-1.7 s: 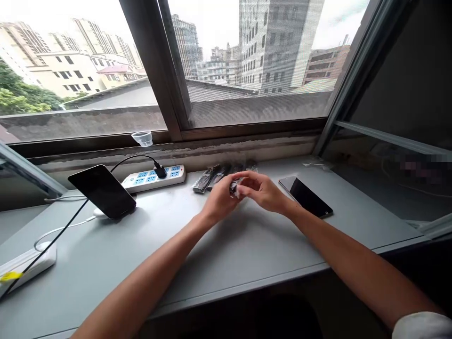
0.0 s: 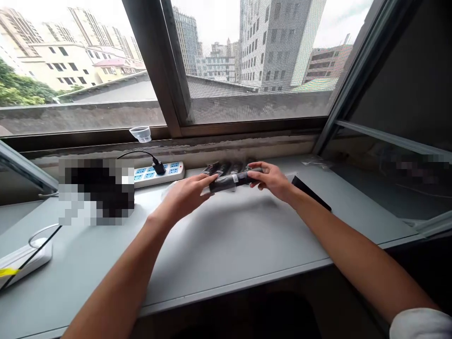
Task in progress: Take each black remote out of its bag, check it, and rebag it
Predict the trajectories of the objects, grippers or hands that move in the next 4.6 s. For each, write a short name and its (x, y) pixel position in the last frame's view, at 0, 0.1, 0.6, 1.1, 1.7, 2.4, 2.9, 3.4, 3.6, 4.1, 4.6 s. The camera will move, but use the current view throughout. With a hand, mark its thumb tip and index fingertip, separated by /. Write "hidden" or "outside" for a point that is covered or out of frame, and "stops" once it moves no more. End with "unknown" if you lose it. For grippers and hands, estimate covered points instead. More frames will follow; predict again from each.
black remote control: (232, 181) (248, 173) (248, 204) (233, 190) (229, 190) (215, 185) stops
clear plastic bag: (223, 184) (210, 188) (212, 205) stops
left hand: (210, 193)/(218, 177) (208, 196)/(214, 182) (232, 201)/(237, 187) (227, 198)/(232, 185) (223, 199)/(219, 188) (209, 191)/(209, 178) stops
right hand: (247, 173)/(248, 168) (257, 162)/(260, 161) (235, 197)/(230, 191) (236, 189)/(237, 186) (237, 191)/(241, 185) (244, 191)/(241, 177) (245, 189)/(242, 177) (245, 188)/(241, 176) (245, 189)/(241, 176) (245, 188)/(241, 176) (245, 179)/(241, 181)

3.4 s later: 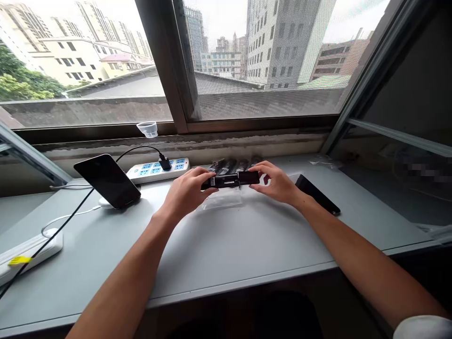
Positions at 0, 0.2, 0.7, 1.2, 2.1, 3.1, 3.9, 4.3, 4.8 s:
black remote control: (221, 182) (221, 182) (222, 182) (223, 181) (243, 177) (246, 178) (233, 238) (230, 237) (242, 217)
clear plastic bag: (219, 202) (219, 202) (219, 202) (219, 202) (219, 202) (213, 226) (231, 245) (230, 237) (242, 217)
left hand: (216, 187)/(216, 174) (216, 187)/(216, 175) (216, 187)/(217, 175) (218, 187)/(218, 175) (230, 185)/(226, 163) (242, 201)/(242, 186) (239, 185)/(234, 193) (233, 178)/(229, 182) (229, 195)/(246, 192)
right hand: (252, 186)/(248, 173) (252, 186)/(248, 173) (252, 186)/(248, 173) (252, 176)/(248, 178) (250, 181)/(249, 180) (243, 184)/(265, 158) (241, 186)/(244, 195) (239, 194)/(233, 187) (249, 175)/(242, 181)

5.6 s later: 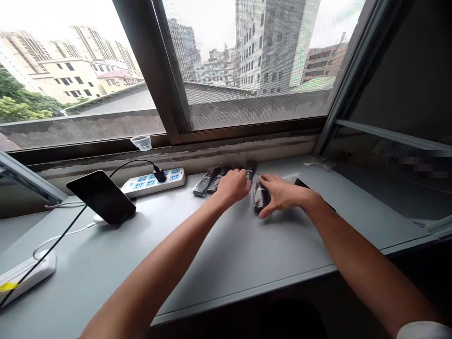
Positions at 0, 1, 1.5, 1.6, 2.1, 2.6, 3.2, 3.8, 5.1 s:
black remote control: (261, 196) (261, 181) (255, 174) stops
clear plastic bag: (261, 196) (261, 181) (255, 174) stops
black remote control: (248, 175) (213, 170) (221, 174) (223, 178) (234, 194) (256, 202) (231, 194) (228, 193) (214, 189)
clear plastic bag: (248, 175) (214, 173) (213, 170) (211, 171) (227, 194) (219, 213) stops
left hand: (250, 182)/(246, 179) (210, 165)/(201, 145) (190, 151)/(196, 153) (185, 152)/(188, 146) (218, 202)/(229, 184) (235, 208)/(233, 176) (228, 205)/(228, 186) (221, 199)/(219, 187) (209, 196)/(209, 183)
right hand: (260, 219)/(254, 185) (261, 196)/(253, 171) (242, 177)/(232, 186) (240, 182)/(234, 187) (240, 188)/(235, 187) (239, 183)/(241, 179) (238, 193)/(239, 188) (241, 191)/(243, 187) (246, 182)/(243, 179)

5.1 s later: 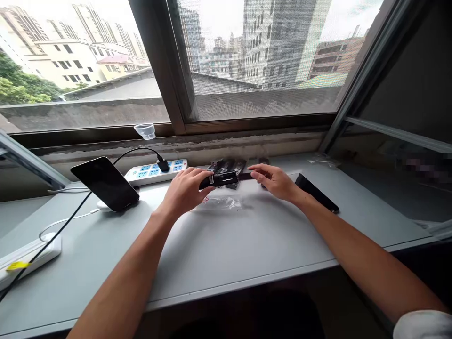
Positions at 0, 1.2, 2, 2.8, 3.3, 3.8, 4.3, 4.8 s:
black remote control: (219, 180) (236, 187) (254, 172) (245, 184) (240, 212) (232, 232) (246, 200) (253, 193)
clear plastic bag: (225, 202) (225, 202) (225, 202) (222, 231) (238, 236) (232, 228) (246, 200) (254, 193)
left hand: (213, 187)/(213, 174) (232, 195)/(234, 181) (228, 209)/(228, 181) (241, 195)/(241, 185) (238, 184)/(232, 194) (232, 177)/(227, 175) (251, 220)/(253, 184) (259, 217)/(258, 184)
right hand: (251, 175)/(248, 172) (246, 177)/(250, 182) (253, 173)/(255, 165) (243, 187)/(257, 158) (241, 182)/(242, 179) (239, 193)/(233, 182) (250, 174)/(246, 175) (255, 176)/(253, 177)

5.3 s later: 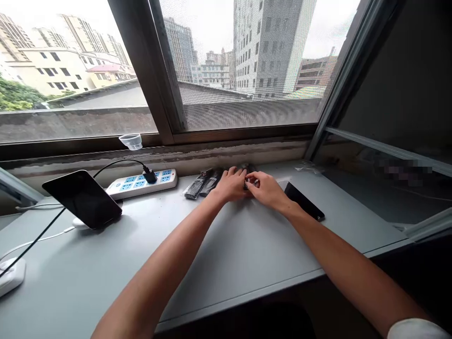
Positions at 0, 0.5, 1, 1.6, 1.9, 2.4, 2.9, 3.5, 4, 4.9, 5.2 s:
black remote control: (225, 180) (227, 177) (210, 175) (213, 202) (215, 206) (234, 189) (242, 218) (222, 202) (220, 199) (207, 193) (207, 194)
clear plastic bag: (225, 180) (227, 177) (210, 176) (205, 195) (201, 200) (198, 202) (202, 217) stops
left hand: (253, 193)/(249, 178) (233, 195)/(228, 193) (209, 171)/(200, 157) (177, 163)/(180, 158) (182, 173)/(168, 150) (204, 206)/(210, 194) (228, 212)/(234, 191) (222, 207)/(225, 193) (218, 205)/(217, 192) (203, 198)/(203, 187) (203, 199)/(203, 187)
right hand: (248, 184)/(244, 179) (249, 193)/(242, 193) (243, 182)/(243, 184) (230, 201)/(224, 208) (231, 208)/(224, 199) (244, 180)/(249, 174) (230, 204)/(224, 194) (230, 201)/(231, 198) (234, 197)/(236, 192) (241, 195)/(235, 179) (241, 195)/(234, 183)

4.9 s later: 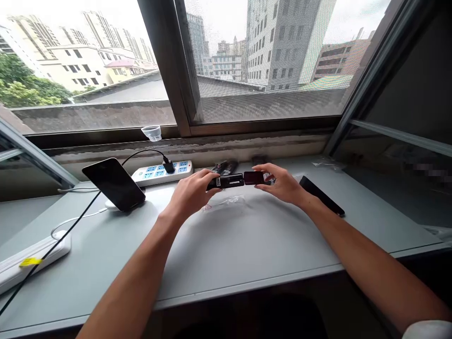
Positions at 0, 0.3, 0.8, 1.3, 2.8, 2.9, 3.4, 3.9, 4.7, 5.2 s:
black remote control: (226, 182) (226, 183) (225, 180) (238, 183) (258, 174) (260, 172) (257, 174) (249, 181) (226, 241) (231, 229)
clear plastic bag: (222, 203) (222, 203) (222, 203) (222, 203) (222, 196) (222, 198) (206, 234) (223, 234) (225, 244) (231, 235)
left hand: (219, 188)/(219, 177) (219, 188)/(219, 177) (218, 187)/(219, 174) (228, 190)/(231, 177) (227, 204)/(233, 189) (228, 204)/(234, 188) (244, 212)/(244, 185) (242, 186)/(241, 186) (244, 180)/(238, 189) (244, 186)/(241, 188)
right hand: (256, 186)/(251, 170) (257, 187)/(249, 174) (255, 186)/(248, 178) (252, 179)/(246, 178) (257, 184)/(274, 148) (258, 180)/(278, 145) (256, 177)/(278, 151) (248, 189)/(264, 155) (244, 197)/(244, 200) (247, 192)/(240, 189)

